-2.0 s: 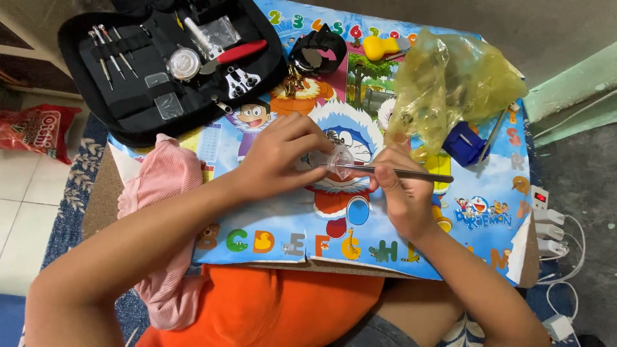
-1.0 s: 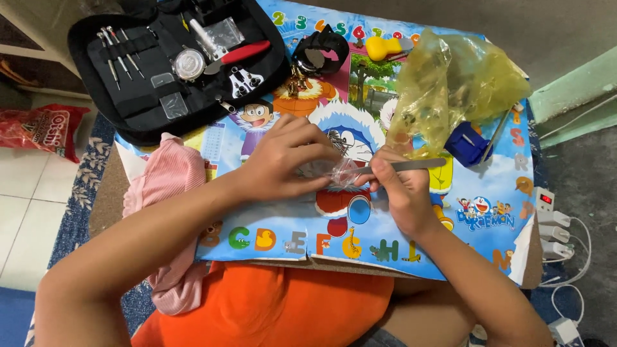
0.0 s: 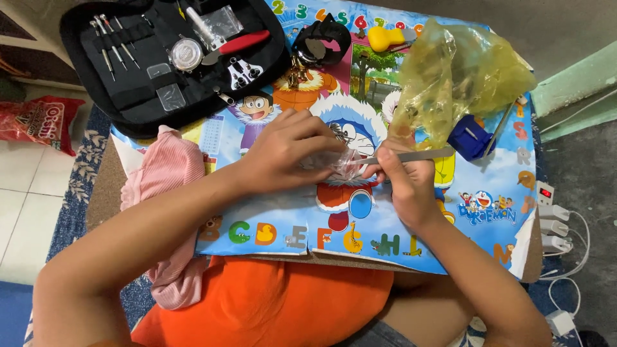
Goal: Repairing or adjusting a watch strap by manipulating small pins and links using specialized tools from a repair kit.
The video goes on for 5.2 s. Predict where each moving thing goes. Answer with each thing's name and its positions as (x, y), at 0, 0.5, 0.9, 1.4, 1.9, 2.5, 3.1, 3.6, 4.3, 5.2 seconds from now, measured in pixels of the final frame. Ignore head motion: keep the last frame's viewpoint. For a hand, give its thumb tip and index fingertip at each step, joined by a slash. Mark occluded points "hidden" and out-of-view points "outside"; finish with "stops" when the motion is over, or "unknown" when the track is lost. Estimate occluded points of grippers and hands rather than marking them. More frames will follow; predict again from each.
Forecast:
small clear plastic bag: (345, 166) (346, 163) (343, 161) (340, 140) (333, 136) (334, 134) (335, 146) (335, 148) (306, 106) (308, 120)
metal tweezers: (405, 157) (405, 157) (408, 153) (402, 149) (393, 154) (393, 160) (404, 173) (401, 167) (381, 162) hidden
left hand: (337, 166)/(342, 148) (339, 164)/(344, 147) (340, 164)/(337, 150) (334, 146)/(335, 133) (329, 143)/(328, 128) (330, 145)/(330, 128) (334, 154)/(335, 137) (333, 156)/(334, 138) (300, 117)/(315, 97) (312, 116)/(314, 95)
right hand: (386, 150)/(371, 176) (384, 149)/(372, 176) (394, 143)/(379, 168) (381, 135)/(378, 158) (369, 141)/(379, 159) (366, 145)/(374, 161) (389, 163)/(371, 167) (388, 157)/(366, 162) (395, 153)/(377, 127) (313, 161)/(334, 127)

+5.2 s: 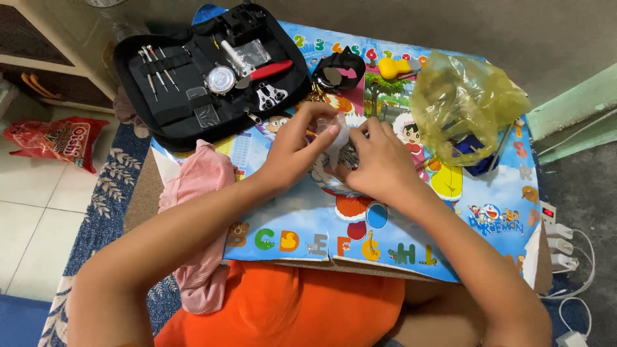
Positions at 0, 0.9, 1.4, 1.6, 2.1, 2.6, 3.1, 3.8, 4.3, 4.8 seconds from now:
small clear plastic bag: (333, 133) (329, 127) (334, 126) (334, 128) (324, 127) (340, 146) (344, 153) (336, 154) stops
left hand: (337, 129)/(338, 111) (334, 125)/(334, 111) (338, 128)/(336, 111) (341, 131)/(336, 112) (330, 125)/(324, 105) (350, 148)/(346, 119) (350, 159)/(352, 124) (350, 162)/(355, 127) stops
right hand: (333, 171)/(351, 141) (359, 158)/(350, 146) (351, 147)/(348, 142) (351, 146)/(349, 142) (365, 137)/(361, 133) (375, 129)/(371, 123) (365, 133)/(361, 133) (353, 150)/(350, 149) (353, 151)/(347, 150) (352, 154)/(345, 141)

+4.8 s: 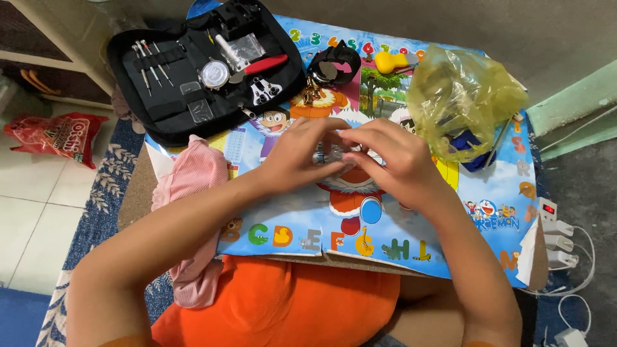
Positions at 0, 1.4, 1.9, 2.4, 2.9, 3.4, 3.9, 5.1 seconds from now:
small clear plastic bag: (334, 151) (340, 143) (341, 142) (339, 141) (339, 142) (339, 142) (339, 142) (346, 154)
left hand: (346, 162)/(352, 124) (343, 153)/(339, 112) (343, 155)/(340, 115) (341, 153)/(340, 116) (341, 151)/(340, 115) (341, 153)/(337, 112) (342, 153)/(335, 110) (346, 165)/(348, 125)
right hand: (347, 150)/(339, 137) (345, 167)/(352, 148) (350, 162)/(351, 153) (351, 165)/(372, 146) (345, 164)/(350, 160) (347, 160)/(347, 160) (351, 161)/(345, 159) (351, 138)/(348, 139)

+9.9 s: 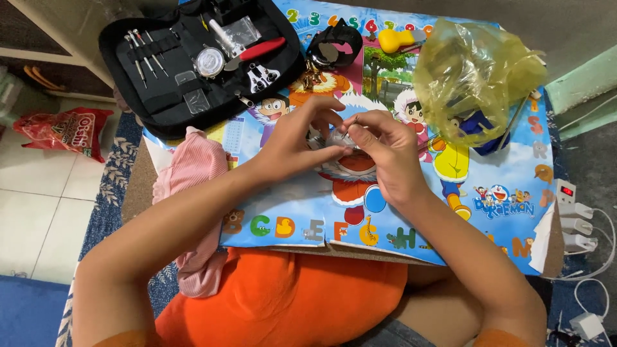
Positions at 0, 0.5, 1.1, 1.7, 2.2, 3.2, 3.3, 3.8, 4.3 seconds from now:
right hand: (346, 127)/(341, 122) (349, 128)/(344, 123) (351, 125)/(347, 118) (353, 125)/(348, 117) (357, 123)/(351, 116) (374, 117)/(360, 118) (381, 114)/(365, 113) (363, 140)/(347, 118) (366, 138)/(352, 125)

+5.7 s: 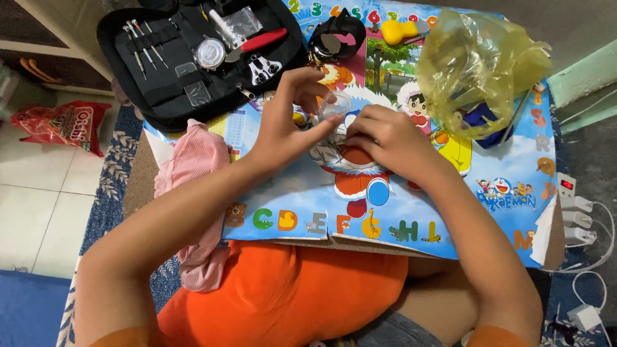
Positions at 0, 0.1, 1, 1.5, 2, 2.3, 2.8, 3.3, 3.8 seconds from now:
small clear plastic bag: (334, 106) (332, 104) (320, 91) (323, 95) (328, 98) (327, 99) (327, 96) (328, 99) (334, 106)
bunch of small metal watch pins: (339, 141) (338, 141) (338, 146) (331, 143) (354, 144) (356, 141) (346, 144) (345, 144) (359, 152)
left hand: (339, 116)/(320, 76) (335, 113)/(316, 75) (326, 102)/(304, 70) (328, 106)/(307, 72) (331, 108)/(311, 75) (331, 109)/(310, 75) (331, 108)/(311, 75) (332, 108)/(313, 77) (341, 116)/(323, 80)
right hand: (348, 141)/(351, 137) (343, 140)/(344, 134) (347, 147)/(337, 145) (342, 157)/(330, 154) (349, 169)/(342, 122) (352, 151)/(349, 131) (356, 144)/(350, 139) (355, 144)/(348, 138) (362, 129)/(355, 126)

